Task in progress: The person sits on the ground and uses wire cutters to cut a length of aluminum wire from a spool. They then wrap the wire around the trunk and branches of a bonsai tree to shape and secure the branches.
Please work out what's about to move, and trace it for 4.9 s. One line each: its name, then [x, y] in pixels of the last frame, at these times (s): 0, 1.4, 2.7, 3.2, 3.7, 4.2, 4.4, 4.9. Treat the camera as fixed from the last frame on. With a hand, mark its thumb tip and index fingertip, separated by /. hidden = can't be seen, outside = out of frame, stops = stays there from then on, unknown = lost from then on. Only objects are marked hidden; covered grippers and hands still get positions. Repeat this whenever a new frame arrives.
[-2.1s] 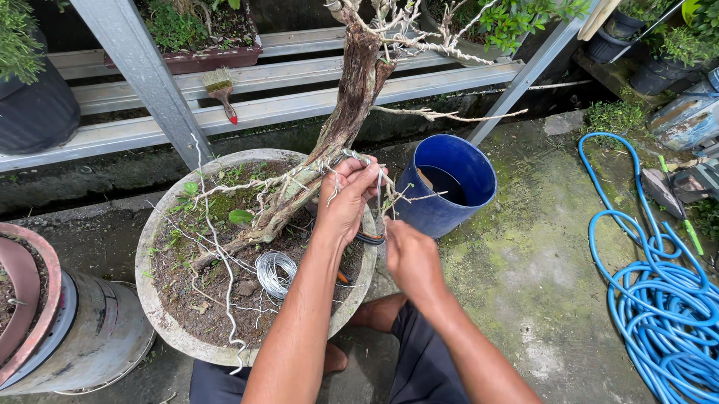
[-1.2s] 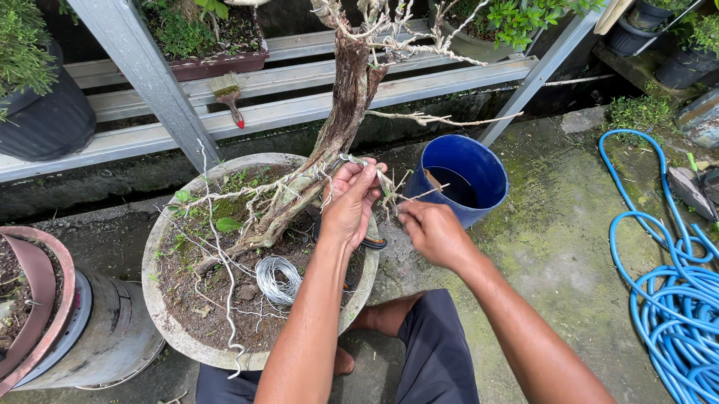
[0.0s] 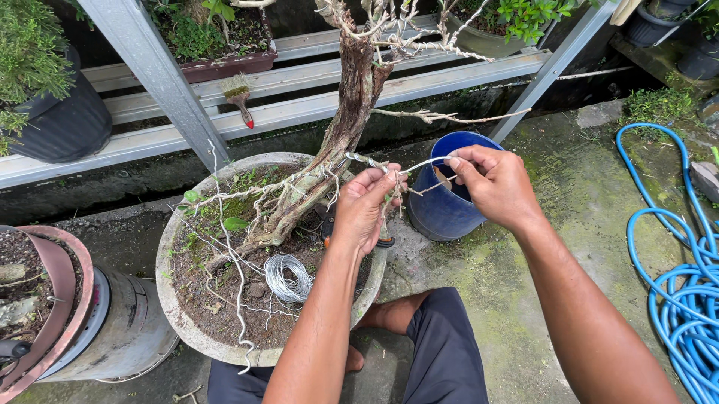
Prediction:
silver aluminum wire strands: [420, 165] [387, 203] [429, 196] [428, 201] [417, 201] [429, 213] [429, 215] [428, 230]
left hand: [396, 174]/[392, 169] [382, 180]/[395, 173] [400, 187]/[395, 172] [399, 187]/[394, 172] [397, 188]/[393, 172] [391, 186]/[391, 174] [385, 186]/[388, 177] [428, 238]/[426, 231]
right hand: [454, 161]/[446, 158] [394, 264]/[388, 235] [468, 212]/[464, 208] [464, 223]/[452, 218] [446, 217]/[442, 225] [451, 244]/[442, 234] [456, 248]/[446, 246] [443, 260]/[442, 260]

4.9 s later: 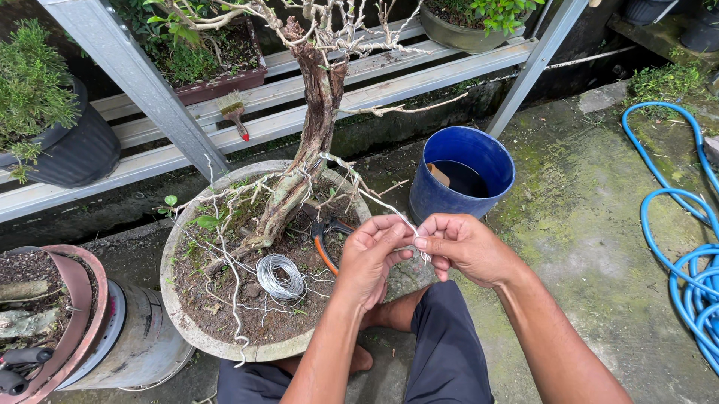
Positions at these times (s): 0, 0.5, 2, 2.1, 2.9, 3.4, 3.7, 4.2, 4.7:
silver aluminum wire strands: [401, 218] [396, 219] [402, 234] [404, 233] [394, 215] [390, 207] [385, 204] [375, 203] [387, 207]
left hand: [401, 226]/[402, 220] [411, 234]/[409, 233] [414, 249]/[410, 252] [414, 249]/[411, 250] [387, 239]/[388, 233] [335, 166]/[362, 172] [351, 181]/[360, 171] [347, 163]/[356, 158] [369, 172]/[361, 173]
right hand: [416, 245]/[416, 245] [414, 260]/[413, 253] [418, 266]/[413, 254] [419, 263]/[413, 249] [403, 226]/[397, 213] [390, 217]/[384, 210] [394, 214]/[385, 208] [386, 209]/[374, 202] [396, 179]/[383, 183]

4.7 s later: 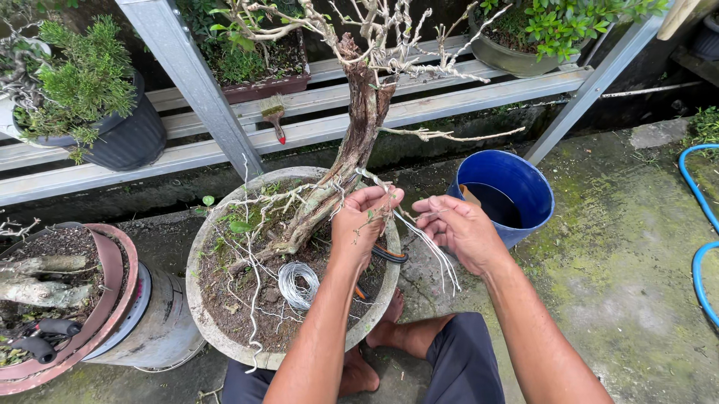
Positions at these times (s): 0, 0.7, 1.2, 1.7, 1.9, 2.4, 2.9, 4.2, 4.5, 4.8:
silver aluminum wire strands: [418, 232] [424, 220] [417, 236] [419, 227] [412, 233] [410, 210] [397, 188] [396, 188] [398, 186] [431, 213]
left hand: [404, 195]/[395, 194] [406, 197]/[397, 180] [356, 176]/[376, 175] [359, 172]/[382, 178] [360, 171]/[385, 177] [360, 172]/[388, 179] [358, 172]/[388, 176] [394, 175]/[383, 184] [394, 175]/[391, 180] [388, 183]/[389, 184]
right hand: [431, 205]/[416, 207] [434, 200]/[423, 206] [386, 199]/[384, 186] [390, 199]/[391, 193] [390, 197]/[397, 200] [393, 200]/[392, 203] [399, 191]/[401, 194] [400, 194]/[412, 195] [401, 191]/[408, 191] [411, 170]/[410, 174]

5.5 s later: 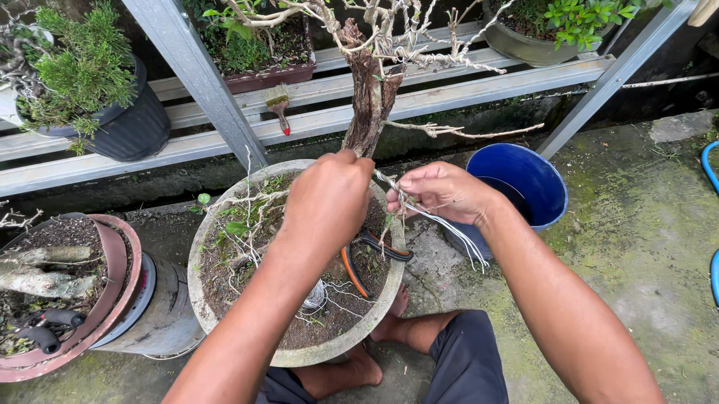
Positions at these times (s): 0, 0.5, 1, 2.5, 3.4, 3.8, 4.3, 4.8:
silver aluminum wire strands: [427, 214] [433, 208] [433, 194] [426, 223] [425, 227] [415, 231] [417, 238] [422, 237]
left hand: [360, 192]/[359, 183] [372, 171]/[368, 176] [379, 170]/[368, 172] [345, 194]/[363, 186] [411, 233]/[404, 219] [404, 229]/[399, 215] [413, 234]/[407, 220] [420, 240]/[412, 222]
right hand: [400, 183]/[389, 193] [395, 183]/[393, 189] [385, 180]/[388, 185] [433, 234]/[426, 222] [436, 240]/[431, 225] [426, 255]/[420, 235] [422, 262]/[418, 242] [431, 266]/[425, 245]

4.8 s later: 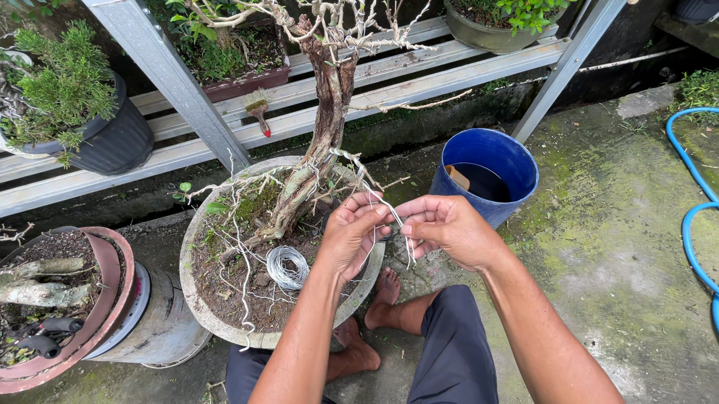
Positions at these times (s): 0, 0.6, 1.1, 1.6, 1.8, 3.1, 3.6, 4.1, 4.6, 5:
silver aluminum wire strands: [390, 209] [398, 214] [400, 210] [400, 210] [399, 208] [375, 213] [382, 198] [383, 197] [378, 183] [377, 175]
left hand: [388, 211]/[382, 197] [415, 243]/[404, 221] [400, 220]/[401, 215] [399, 220]/[399, 222] [399, 220]/[397, 222] [381, 207]/[372, 194] [373, 208]/[370, 194] [366, 191]/[364, 181] [368, 187]/[365, 181] [364, 167]/[378, 160]
right hand: [399, 232]/[394, 215] [410, 230]/[407, 212] [405, 218]/[402, 218] [407, 222]/[412, 232] [411, 219]/[412, 227] [374, 249]/[371, 246] [397, 209]/[390, 201] [396, 211]/[385, 203] [398, 199]/[386, 190] [399, 191]/[388, 184]

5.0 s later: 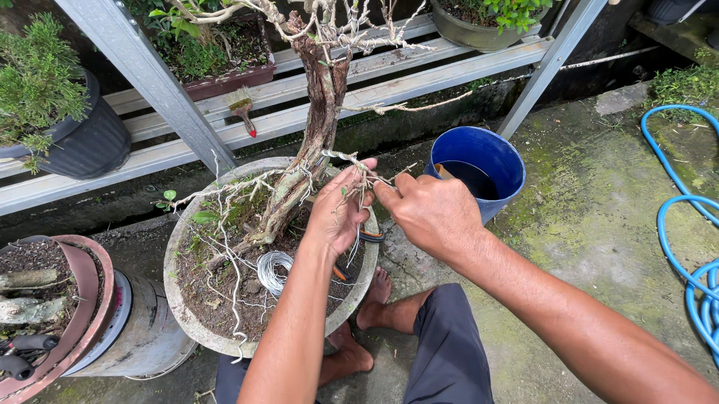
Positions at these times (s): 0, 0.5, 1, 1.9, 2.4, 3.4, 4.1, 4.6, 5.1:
silver aluminum wire strands: [372, 177] [371, 174] [370, 173] [359, 164] [346, 192] [392, 203] [332, 153] [356, 196] [384, 209]
left hand: [358, 169]/[371, 162] [366, 176]/[373, 167] [369, 182]/[361, 180] [339, 165]/[345, 171] [374, 183]/[370, 177] [371, 184]/[368, 183] [369, 184]/[367, 179] stops
right hand: [396, 193]/[384, 187] [398, 163]/[396, 167] [383, 153]/[395, 164] [328, 204]/[328, 202] [313, 229]/[308, 213] [417, 227]/[406, 226] [330, 188]/[335, 188] [333, 242]/[335, 227] [399, 235]/[397, 230]

